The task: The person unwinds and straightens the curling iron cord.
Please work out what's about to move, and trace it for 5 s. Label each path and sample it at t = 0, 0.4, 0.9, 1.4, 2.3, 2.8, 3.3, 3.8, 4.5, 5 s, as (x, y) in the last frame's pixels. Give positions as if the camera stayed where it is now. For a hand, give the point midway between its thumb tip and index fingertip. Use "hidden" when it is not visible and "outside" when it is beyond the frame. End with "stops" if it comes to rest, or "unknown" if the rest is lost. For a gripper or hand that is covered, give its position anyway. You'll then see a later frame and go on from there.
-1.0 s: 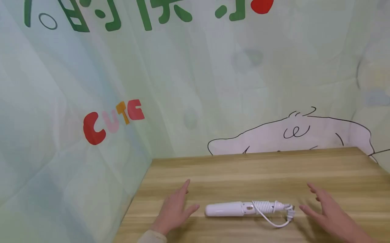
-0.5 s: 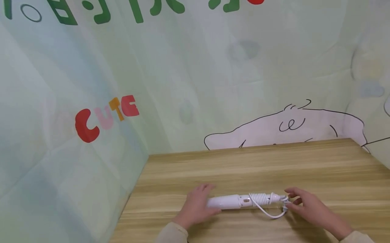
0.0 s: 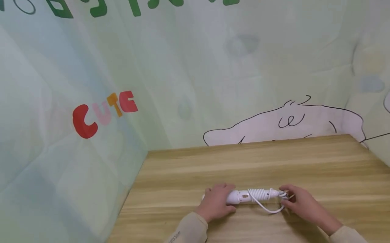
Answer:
white curling iron with cord: (243, 196) (242, 197) (237, 184) (239, 183) (240, 188) (242, 198) (240, 192) (239, 181) (233, 184) (238, 195)
left hand: (227, 196) (230, 197) (227, 186) (227, 184) (225, 188) (229, 195) (224, 191) (225, 181) (220, 183) (224, 192)
right hand: (270, 195) (271, 195) (267, 198) (256, 200) (245, 193) (255, 187) (260, 193) (231, 194) (236, 195) (254, 180)

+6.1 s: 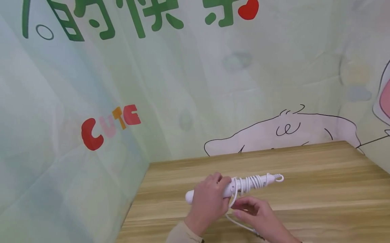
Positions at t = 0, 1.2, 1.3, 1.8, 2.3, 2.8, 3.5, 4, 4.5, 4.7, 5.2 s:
white curling iron with cord: (233, 188) (235, 203) (234, 201) (229, 187) (231, 189) (226, 190) (229, 204) (229, 196) (232, 187) (232, 188) (227, 192)
left hand: (220, 188) (221, 201) (220, 201) (216, 189) (219, 189) (215, 190) (217, 203) (215, 196) (218, 188) (219, 188) (216, 191)
right hand: (226, 204) (253, 181) (256, 180) (240, 204) (220, 206) (232, 203) (248, 182) (259, 192) (231, 208) (222, 206) (232, 208)

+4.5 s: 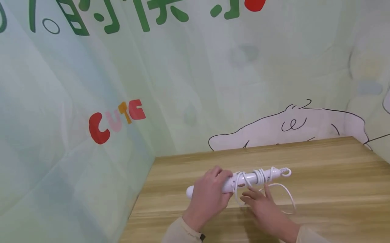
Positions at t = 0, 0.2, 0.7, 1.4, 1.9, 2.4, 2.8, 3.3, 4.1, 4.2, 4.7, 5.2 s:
white curling iron with cord: (236, 182) (237, 183) (232, 187) (241, 214) (236, 203) (237, 187) (239, 185) (233, 186) (240, 208) (242, 210) (240, 194) (241, 191)
left hand: (223, 183) (224, 183) (221, 185) (228, 210) (222, 203) (223, 188) (225, 186) (221, 185) (225, 205) (226, 206) (225, 194) (227, 190)
right hand: (236, 202) (227, 200) (237, 202) (256, 183) (266, 185) (243, 209) (229, 202) (237, 206) (260, 180) (262, 178) (262, 190) (242, 207)

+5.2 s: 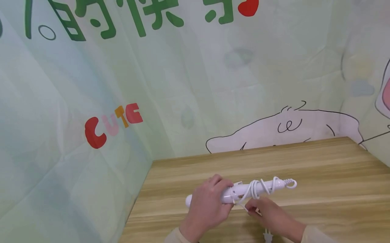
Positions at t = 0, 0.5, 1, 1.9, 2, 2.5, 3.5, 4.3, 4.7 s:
white curling iron with cord: (238, 193) (237, 189) (229, 186) (231, 203) (233, 207) (233, 190) (224, 184) (229, 197) (234, 216)
left hand: (224, 193) (225, 191) (217, 187) (217, 201) (219, 204) (219, 191) (213, 185) (215, 197) (218, 212)
right hand: (240, 209) (224, 204) (231, 210) (248, 183) (250, 180) (254, 195) (231, 206) (244, 191) (255, 184)

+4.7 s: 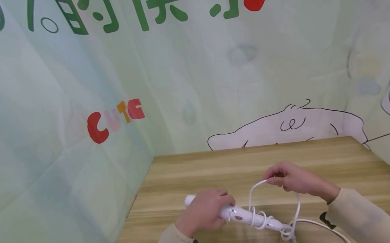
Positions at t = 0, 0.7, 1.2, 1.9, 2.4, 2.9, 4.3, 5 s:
white curling iron with cord: (236, 214) (233, 184) (232, 179) (229, 185) (234, 212) (236, 192) (228, 187) (232, 201)
left hand: (220, 209) (219, 186) (218, 181) (215, 187) (218, 209) (224, 197) (213, 188) (216, 200)
right hand: (258, 182) (250, 193) (228, 196) (234, 198) (251, 182) (254, 195) (236, 212) (258, 185)

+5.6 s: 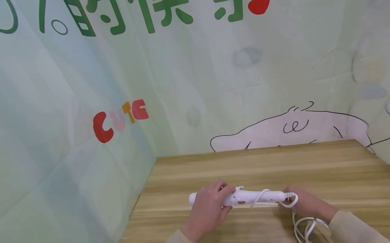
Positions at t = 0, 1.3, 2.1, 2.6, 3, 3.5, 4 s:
white curling iron with cord: (238, 198) (231, 180) (242, 214) (239, 186) (203, 164) (182, 174) (199, 198)
left hand: (225, 197) (217, 181) (226, 208) (226, 188) (200, 168) (179, 175) (194, 200)
right hand: (270, 204) (243, 199) (266, 175) (263, 190) (266, 199) (317, 184) (309, 185)

